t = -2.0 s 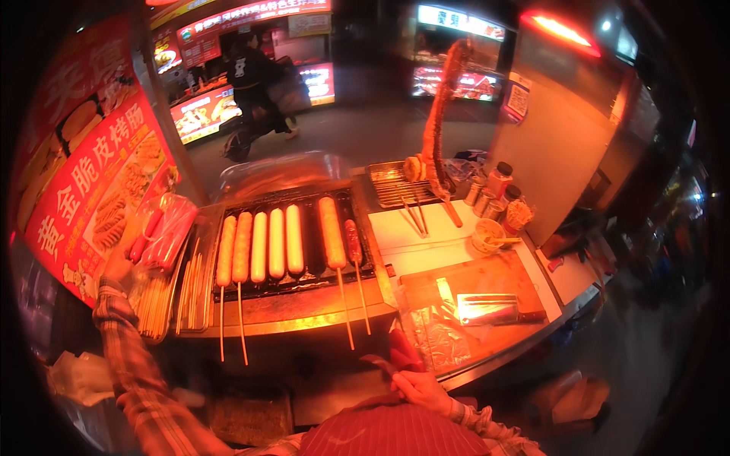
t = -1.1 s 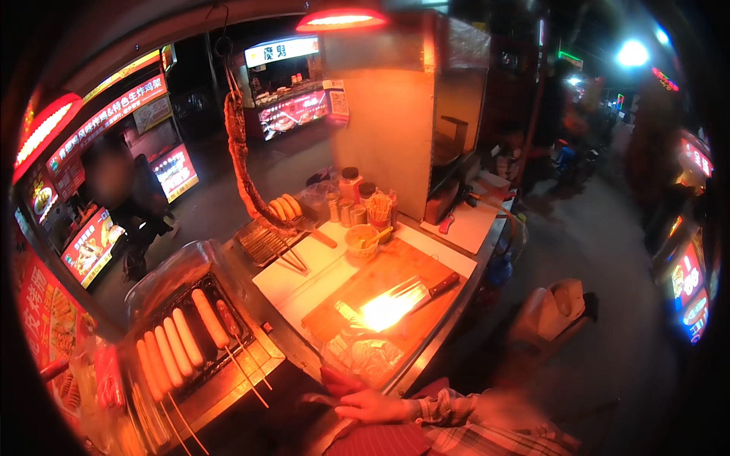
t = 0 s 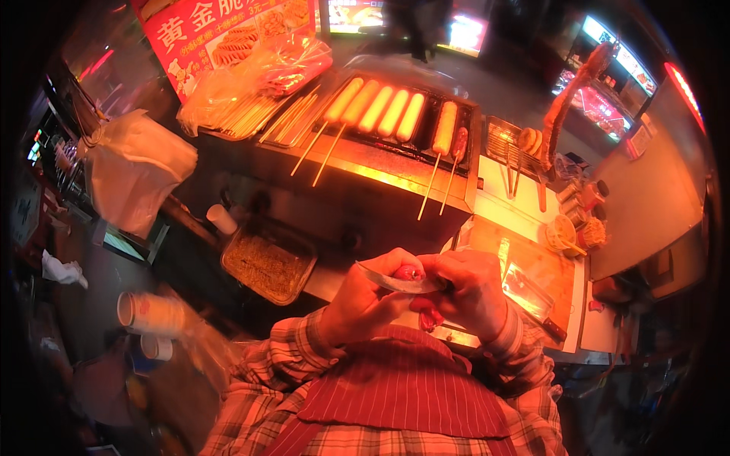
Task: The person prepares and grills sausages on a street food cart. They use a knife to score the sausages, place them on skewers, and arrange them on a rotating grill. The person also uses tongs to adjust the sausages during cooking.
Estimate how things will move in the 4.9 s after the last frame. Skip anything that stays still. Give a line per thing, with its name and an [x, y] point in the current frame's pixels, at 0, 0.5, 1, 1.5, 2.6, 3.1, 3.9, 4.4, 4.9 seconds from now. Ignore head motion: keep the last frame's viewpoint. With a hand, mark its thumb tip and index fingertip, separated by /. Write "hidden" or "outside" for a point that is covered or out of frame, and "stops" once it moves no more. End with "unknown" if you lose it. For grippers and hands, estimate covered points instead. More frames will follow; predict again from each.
small curved knife: [405, 284] [398, 293] [402, 302] [391, 303] [438, 319] [439, 316] [461, 276] [424, 323] [408, 328]
sausage: [415, 287] [420, 296] [414, 304] [417, 312] [409, 299] [408, 316] [433, 309] [416, 313] [412, 321]
red plastic sausage wrapper: [415, 287] [420, 296] [414, 304] [417, 312] [409, 299] [408, 316] [433, 309] [416, 313] [412, 321]
left hand: [413, 291]/[417, 279] [439, 299]/[426, 283] [434, 307]/[420, 300] [429, 310]/[420, 301] [380, 262]/[405, 274] [393, 277]/[410, 294] [429, 341]/[451, 324] [420, 324]/[426, 306] [434, 338]/[424, 321]
right hand: [423, 280]/[419, 267] [417, 276]/[407, 251] [417, 277]/[423, 279] [416, 285]/[406, 273] [416, 322]/[419, 292] [413, 342]/[408, 314] [435, 294]/[417, 292] [439, 306]/[437, 289] [428, 315]/[417, 292]

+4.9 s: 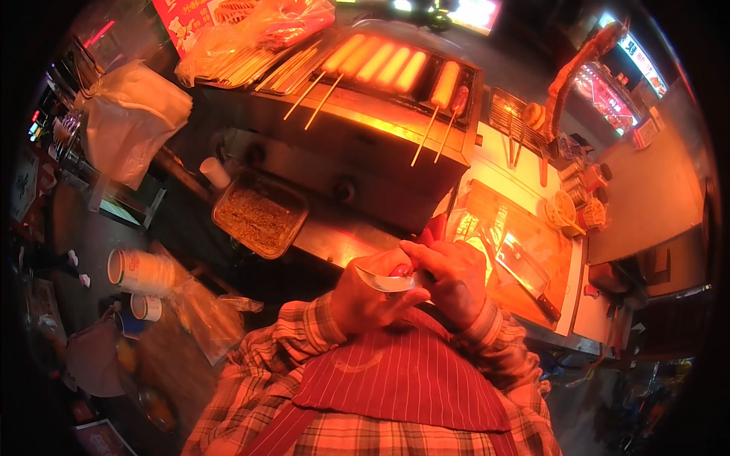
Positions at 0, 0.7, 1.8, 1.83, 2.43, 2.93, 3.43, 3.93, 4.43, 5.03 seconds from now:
small curved knife: [397, 283] [390, 281] [385, 279] [385, 279] [420, 276] [456, 253] [430, 268] [451, 246] [457, 244] [426, 221]
sausage: [401, 274] [405, 270] [400, 270] [400, 271] [389, 252] [410, 270] [405, 247] [408, 250] [411, 261] [403, 232]
red plastic sausage wrapper: [401, 274] hidden hidden hidden [389, 252] [410, 270] [405, 247] [408, 250] [411, 261] [411, 260]
left hand: [424, 293]/[414, 275] [428, 291]/[424, 262] [419, 290]/[415, 285] [418, 289]/[415, 284] [390, 244]/[390, 221] [381, 238]/[381, 232] [377, 229]/[379, 232] [372, 229]/[376, 236] [357, 220]/[368, 225] [415, 318]/[416, 311]
right hand: [418, 270]/[408, 243] [412, 258]/[405, 242] [404, 276]/[405, 257] [403, 275]/[405, 257] [390, 284]/[397, 243] [410, 291]/[403, 263] [403, 268]/[411, 248] [406, 278]/[406, 258] [421, 274]/[402, 268] [394, 263]/[398, 248]

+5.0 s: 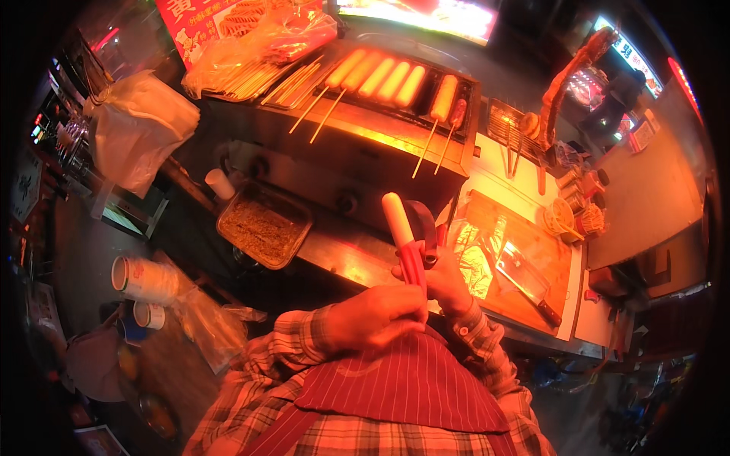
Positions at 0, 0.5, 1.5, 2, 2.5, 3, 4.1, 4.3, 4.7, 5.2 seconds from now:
small curved knife: [427, 230] [409, 289] [484, 247] [485, 247] [430, 213] [415, 231] [401, 235] [392, 241] [385, 253] [375, 258]
sausage: [405, 242] [381, 261] [324, 235] [349, 256] [392, 277] [387, 283] [387, 268] [384, 268] [381, 265] [374, 263]
red plastic sausage wrapper: [413, 268] [383, 298] [435, 286] hidden hidden hidden hidden hidden hidden hidden
left hand: [418, 324]/[419, 317] [379, 242]/[392, 242] [313, 227]/[320, 213] [348, 250]/[359, 212] [395, 286]/[413, 230] [391, 290]/[411, 235] [391, 278]/[409, 227] [386, 275]/[402, 227] [382, 268]/[395, 221] [376, 269]/[389, 218]
right hand: [396, 271]/[400, 257] [386, 294]/[393, 271] [459, 258]/[461, 267] [470, 257]/[476, 256] [441, 240]/[431, 252] [434, 256]/[437, 266] [416, 263]/[418, 271] [413, 269]/[415, 276] [402, 277]/[402, 286] [390, 283]/[392, 290]

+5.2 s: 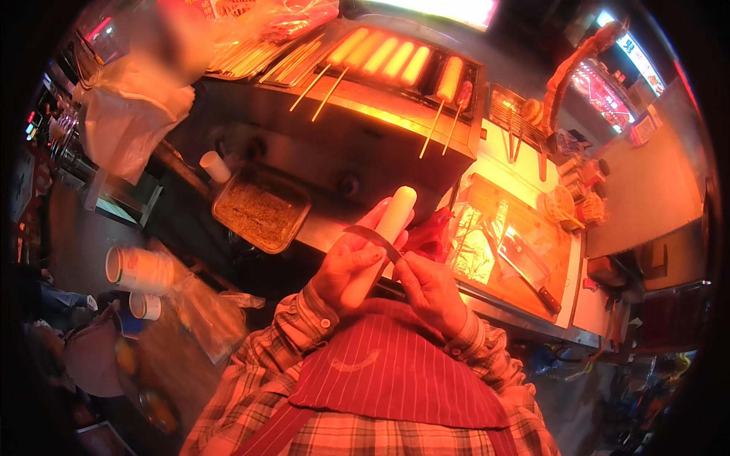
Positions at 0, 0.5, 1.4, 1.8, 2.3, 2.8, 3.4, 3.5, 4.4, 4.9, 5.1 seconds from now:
small curved knife: [380, 242] [428, 196] [388, 237] [383, 241] [425, 203] [419, 197] [419, 168] [414, 173] [401, 202] [392, 216] [403, 202]
sausage: [380, 246] [390, 243] [397, 222] [394, 218] [384, 222] [389, 230] [388, 239] [385, 242] [383, 248] [382, 240] [378, 236]
left hand: [384, 253]/[395, 200] [393, 256]/[403, 189] [387, 265]/[393, 201] [382, 262]/[388, 196] [384, 266]/[380, 190] [381, 237]/[385, 188] [397, 252]/[406, 194] [397, 253]/[408, 196] [390, 260]/[401, 210] [387, 253]/[400, 208] [383, 250]/[398, 203]
right hand: [396, 268]/[398, 275] [409, 227]/[403, 227] [405, 261]/[412, 269] [402, 268]/[405, 272] [417, 243]/[413, 235] [399, 234]/[393, 228] [429, 192]/[426, 207] [426, 197]/[426, 212] [420, 231]/[424, 241] [408, 246]/[408, 252] [415, 236]/[411, 241]

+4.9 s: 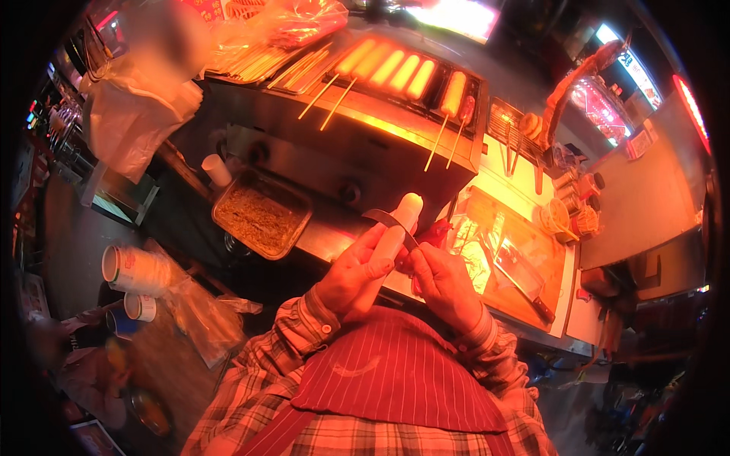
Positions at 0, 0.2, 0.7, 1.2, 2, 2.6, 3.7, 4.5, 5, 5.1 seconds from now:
small curved knife: [396, 226] [408, 212] [396, 225] [375, 248] [435, 157] [383, 234] [448, 234] [449, 256] [459, 260] [484, 249]
sausage: [387, 249] [383, 245] [377, 242] [373, 239] [388, 222] [386, 213] [420, 112] [438, 86] stops
left hand: [392, 261]/[403, 217] [389, 259]/[402, 213] [384, 252]/[395, 207] [377, 250]/[387, 200] [379, 276]/[390, 200] [375, 268]/[384, 199] [423, 144]/[426, 105] [432, 114]/[433, 72] [440, 68]/[434, 28] [431, 53]/[418, 12]
right hand: [411, 255]/[411, 261] [419, 246]/[414, 250] [407, 261]/[407, 263] [396, 273]/[397, 276] [424, 199]/[418, 206] [401, 263]/[404, 267] [450, 256]/[437, 271] [452, 272]/[440, 285] [465, 267]/[454, 273] [474, 268]/[468, 264]

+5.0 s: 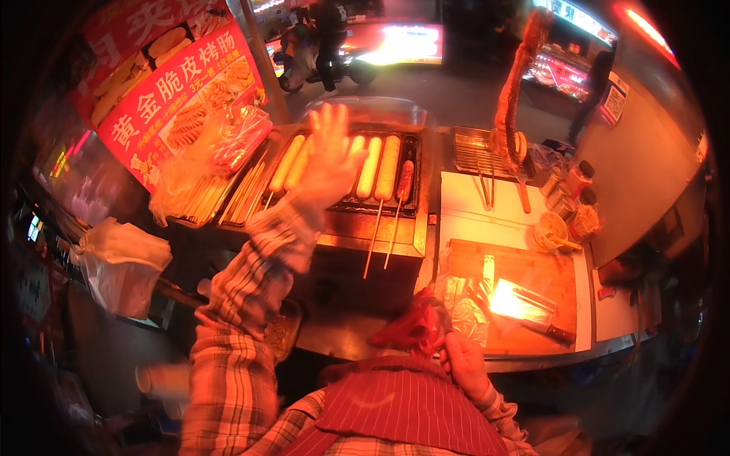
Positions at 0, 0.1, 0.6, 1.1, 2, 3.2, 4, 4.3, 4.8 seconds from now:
small curved knife: [443, 331] [470, 309] [468, 297] [468, 300] [462, 306] [467, 318] stops
left hand: [362, 151]/[342, 109] [335, 150]/[310, 108] [329, 300]/[318, 297] [331, 299]/[329, 302] [323, 290]/[328, 293] [321, 291]/[316, 290] [318, 292]/[319, 297] [313, 296]/[310, 290] [306, 343]/[285, 330]
right hand: [448, 338]/[439, 345] [461, 333]/[456, 329] [467, 322]/[476, 303] [465, 326]/[473, 313] [460, 328]/[468, 317] [475, 354]/[485, 346] [487, 362]/[494, 357] [564, 333]/[570, 331] [593, 291]/[608, 296]

